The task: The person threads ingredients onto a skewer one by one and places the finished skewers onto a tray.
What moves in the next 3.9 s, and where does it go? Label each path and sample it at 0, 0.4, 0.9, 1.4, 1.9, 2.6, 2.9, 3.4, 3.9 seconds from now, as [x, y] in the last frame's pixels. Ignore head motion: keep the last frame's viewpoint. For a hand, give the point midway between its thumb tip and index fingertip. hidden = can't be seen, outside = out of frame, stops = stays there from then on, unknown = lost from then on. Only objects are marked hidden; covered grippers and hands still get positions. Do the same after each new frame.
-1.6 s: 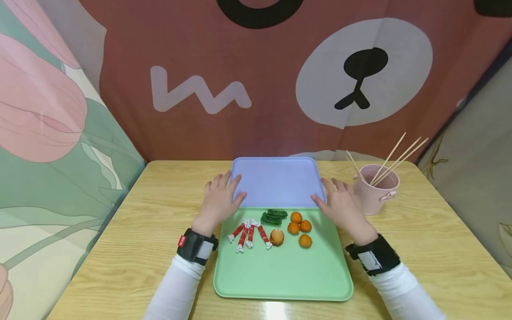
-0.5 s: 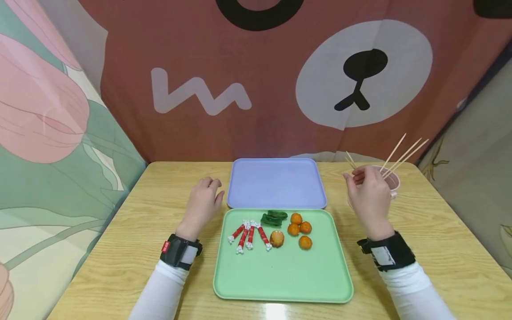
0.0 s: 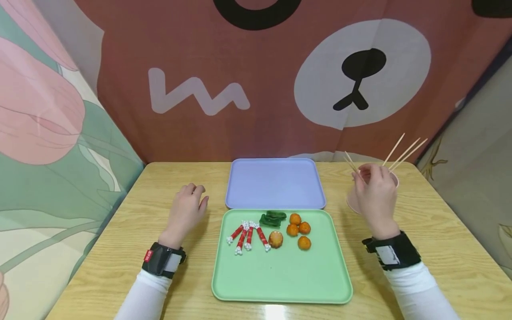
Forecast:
wooden skewer: hidden hidden hidden hidden hidden [386, 172] [380, 175] [341, 172] [316, 174]
left hand: [207, 195] [198, 194] [195, 194] [200, 191] [214, 181] [239, 164] [254, 157] [284, 155] [305, 171]
right hand: [361, 171] [362, 171] [360, 171] [365, 168] [380, 160] [404, 158] [404, 160] [367, 159] [342, 163]

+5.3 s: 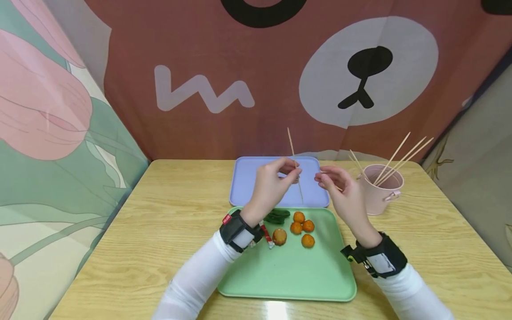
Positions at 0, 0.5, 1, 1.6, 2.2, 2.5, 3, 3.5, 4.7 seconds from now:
wooden skewer: [296, 165] [290, 165] [293, 169] [306, 162] [323, 168] [326, 171] [325, 171] [325, 171] [312, 166]
orange kumquat: [308, 241] [308, 241] [308, 241] [308, 241] [308, 241] [308, 241] [308, 241] [309, 239] [261, 182]
left hand: [303, 169] [297, 165] [301, 170] [310, 196] [311, 236] [308, 242] [308, 241] [314, 242] [267, 183]
right hand: [324, 173] [320, 192] [318, 202] [335, 193] [356, 194] [358, 197] [358, 197] [359, 196] [347, 188]

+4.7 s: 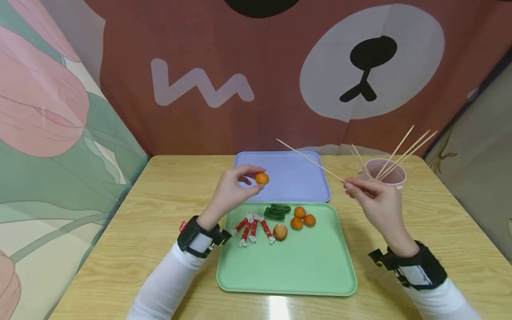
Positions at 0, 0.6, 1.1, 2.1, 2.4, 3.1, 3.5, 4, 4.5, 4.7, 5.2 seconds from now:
wooden skewer: [313, 162] [299, 168] [290, 170] [287, 172] [287, 172] [289, 171] [289, 171] [288, 173] [284, 174] [282, 173] [278, 172]
orange kumquat: [262, 179] [244, 165] [239, 152] [243, 153] [245, 154] [248, 154] [249, 156] [258, 161] [265, 166] [273, 169] [286, 177]
left hand: [267, 179] [249, 163] [245, 150] [247, 150] [249, 152] [249, 153] [251, 155] [261, 161] [268, 165] [276, 169] [290, 176]
right hand: [349, 184] [339, 188] [331, 188] [329, 190] [330, 190] [333, 188] [333, 188] [330, 191] [325, 192] [323, 193] [317, 192]

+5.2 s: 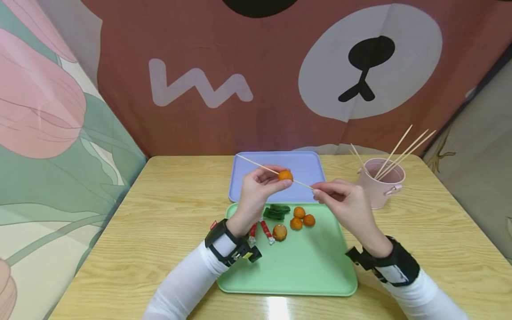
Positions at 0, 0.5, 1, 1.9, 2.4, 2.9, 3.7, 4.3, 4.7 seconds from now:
wooden skewer: [277, 172] [276, 172] [277, 172] [317, 163] [325, 168] [324, 168] [321, 162] [314, 160] [311, 159]
orange kumquat: [286, 177] [299, 182] [302, 184] [340, 178] [348, 183] [347, 181] [345, 177] [337, 173] [334, 172]
orange kumquat: [309, 220] [309, 220] [309, 220] [309, 220] [309, 220] [312, 222] [309, 208] [278, 180] [262, 167]
left hand: [289, 176] [304, 182] [307, 185] [305, 203] [313, 221] [314, 225] [313, 211] [282, 180] [263, 166]
right hand: [316, 192] [315, 192] [316, 194] [354, 186] [363, 190] [361, 190] [359, 185] [352, 182] [347, 180]

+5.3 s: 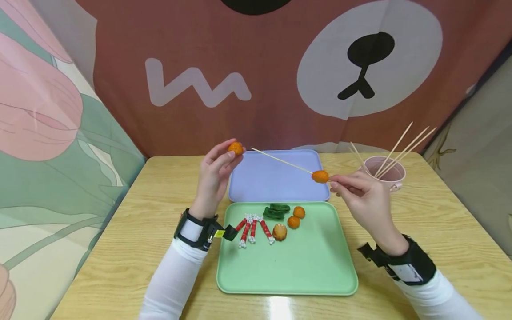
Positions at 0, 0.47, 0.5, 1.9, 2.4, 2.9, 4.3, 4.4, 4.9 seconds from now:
wooden skewer: [292, 164] [284, 165] [284, 165] [283, 164] [283, 166] [286, 167] [280, 171] stops
orange kumquat: [320, 176] [314, 177] [314, 177] [313, 178] [311, 179] [314, 179] [306, 184] stops
orange kumquat: [235, 148] [232, 142] [232, 142] [247, 149] [255, 155] [261, 157] [292, 177] stops
left hand: [235, 145] [231, 137] [231, 137] [246, 148] [255, 154] [261, 158] [297, 177] stops
right hand: [336, 183] [329, 184] [329, 185] [328, 186] [326, 188] [328, 187] [322, 192] stops

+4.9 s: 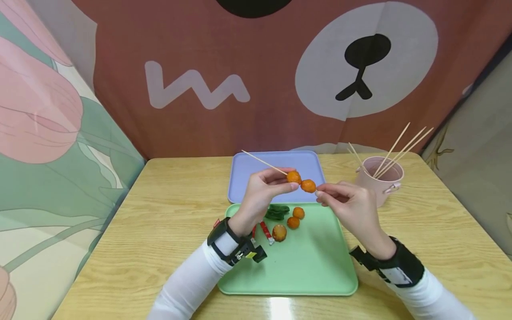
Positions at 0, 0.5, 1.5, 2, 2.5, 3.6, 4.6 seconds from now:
wooden skewer: [281, 171] [295, 163] [321, 172] [323, 173] [321, 171] [304, 162] [287, 160]
orange kumquat: [308, 186] [323, 178] [347, 186] [349, 186] [346, 184] [330, 175] [320, 174]
orange kumquat: [294, 179] [308, 170] [332, 179] [334, 178] [332, 176] [316, 168] [303, 167]
orange kumquat: [293, 222] [293, 222] [294, 222] [294, 223] [291, 221] [259, 174] [234, 140]
left hand: [298, 178] [304, 195] [296, 226] [297, 225] [295, 223] [262, 173] [232, 137]
right hand: [321, 194] [335, 186] [360, 193] [361, 193] [360, 191] [344, 181] [333, 181]

